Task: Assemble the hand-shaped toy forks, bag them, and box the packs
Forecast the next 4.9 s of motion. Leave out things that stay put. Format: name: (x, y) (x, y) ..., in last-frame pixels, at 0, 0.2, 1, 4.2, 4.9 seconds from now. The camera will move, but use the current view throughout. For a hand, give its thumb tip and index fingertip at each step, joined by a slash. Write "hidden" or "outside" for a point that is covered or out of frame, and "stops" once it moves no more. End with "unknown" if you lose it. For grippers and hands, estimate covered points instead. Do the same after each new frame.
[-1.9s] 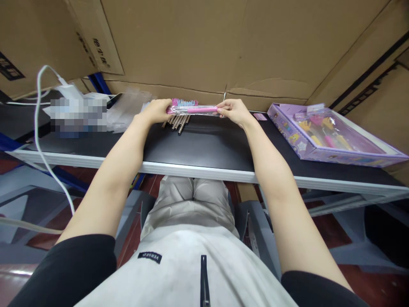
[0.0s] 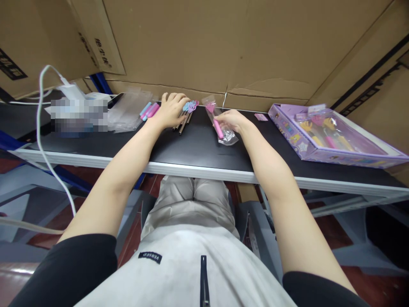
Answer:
left hand: (185, 117)/(191, 102) (184, 118)/(191, 105) (185, 117)/(190, 107) (107, 118)/(92, 110) unknown
right hand: (209, 120)/(215, 119) (215, 121)/(217, 117) (213, 122)/(217, 121) (226, 116)/(225, 121) (227, 116)/(225, 121)

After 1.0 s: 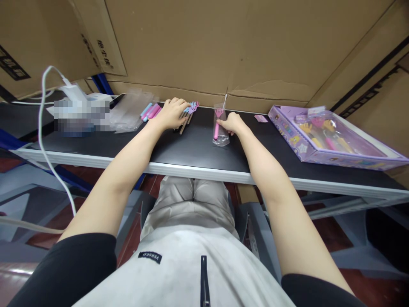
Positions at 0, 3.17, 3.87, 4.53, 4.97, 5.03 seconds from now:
left hand: (185, 118)/(191, 108) (108, 118)/(94, 111) unknown
right hand: (214, 123)/(217, 122) (227, 117)/(225, 122) stops

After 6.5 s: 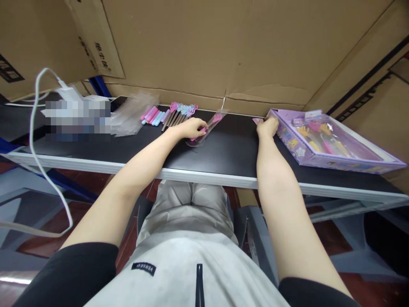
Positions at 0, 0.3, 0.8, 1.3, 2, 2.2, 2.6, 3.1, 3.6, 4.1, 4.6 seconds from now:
pink toy fork in clear bag: (207, 129) (208, 128) (208, 128) (206, 128) (204, 130) (203, 130) (201, 133) (195, 132) (191, 132) (187, 131) (187, 133)
small purple label card: hidden hidden hidden (265, 108) (229, 109) (226, 114) (227, 114) (230, 114) (227, 107) (227, 113) (226, 113)
left hand: (203, 132)/(207, 130) (204, 132)/(208, 130) (204, 132)/(208, 131) (200, 132)/(206, 130) (189, 138)/(200, 136) (187, 139)/(199, 137) (191, 136)/(195, 135) (224, 127)/(226, 121) (219, 130)/(225, 114) (216, 130)/(219, 114) (221, 120)/(218, 114)
right hand: (260, 121)/(263, 119) (257, 123)/(266, 121) (259, 121)/(265, 122) (265, 111)/(266, 108) (232, 114)/(235, 112) (229, 118)/(232, 115) (230, 118)/(231, 114) (231, 118)/(231, 114) (229, 113)/(234, 111) (227, 118)/(231, 113) (227, 117)/(230, 112)

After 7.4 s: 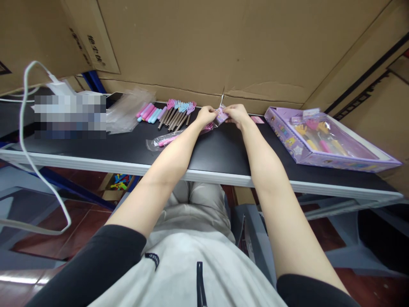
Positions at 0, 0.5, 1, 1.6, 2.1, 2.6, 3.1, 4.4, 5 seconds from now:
pink toy fork in clear bag: (184, 132) (187, 131) (187, 130) (187, 130) (191, 127) (189, 127) (201, 127) (177, 100) (186, 105)
small purple label card: (221, 115) (221, 115) (220, 115) (221, 115) (223, 115) (222, 115) (223, 113) (152, 81) (164, 81)
left hand: (217, 114)/(216, 115) (222, 126)/(219, 115) (221, 125)/(219, 115) (222, 124)/(220, 114) (218, 125)/(215, 115) (217, 124)/(213, 114) (198, 131)/(199, 126) (179, 99)/(175, 95) (193, 108)/(189, 102)

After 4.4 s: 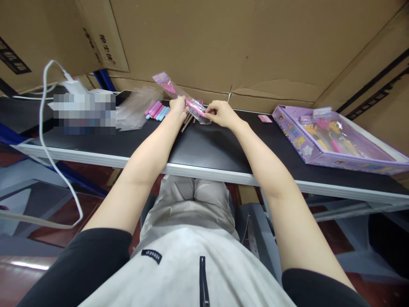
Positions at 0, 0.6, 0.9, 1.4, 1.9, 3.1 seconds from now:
pink toy fork in clear bag: (185, 98) (194, 103) (197, 104) (233, 93) (343, 128) (326, 132)
small purple label card: (161, 79) (173, 79) (176, 82) (212, 82) (324, 114) (316, 114)
left hand: (187, 97)/(183, 93) (201, 106)/(197, 101) (202, 106)/(198, 101) (205, 107)/(202, 101) (206, 116)/(209, 107) (208, 121)/(210, 122)
right hand: (201, 115)/(204, 117) (202, 116)/(198, 108) (199, 117)/(198, 108) (238, 100)/(236, 95) (362, 137)/(367, 121) (315, 116)/(326, 114)

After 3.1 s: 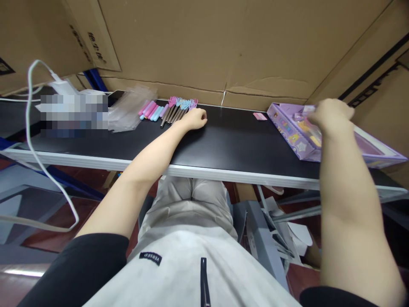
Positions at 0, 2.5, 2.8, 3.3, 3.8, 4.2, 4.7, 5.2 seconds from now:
pink hand-shaped fork with metal shaft: (168, 111) (168, 111) (168, 111) (168, 111) (168, 111) (170, 111) (199, 115) (208, 118)
right hand: (308, 113)/(319, 110) (212, 124)/(209, 122) (212, 124)/(209, 121) (212, 124)/(208, 121) (210, 124)/(206, 121) (210, 125)/(205, 121) (204, 120)/(198, 106) (208, 120)/(203, 119)

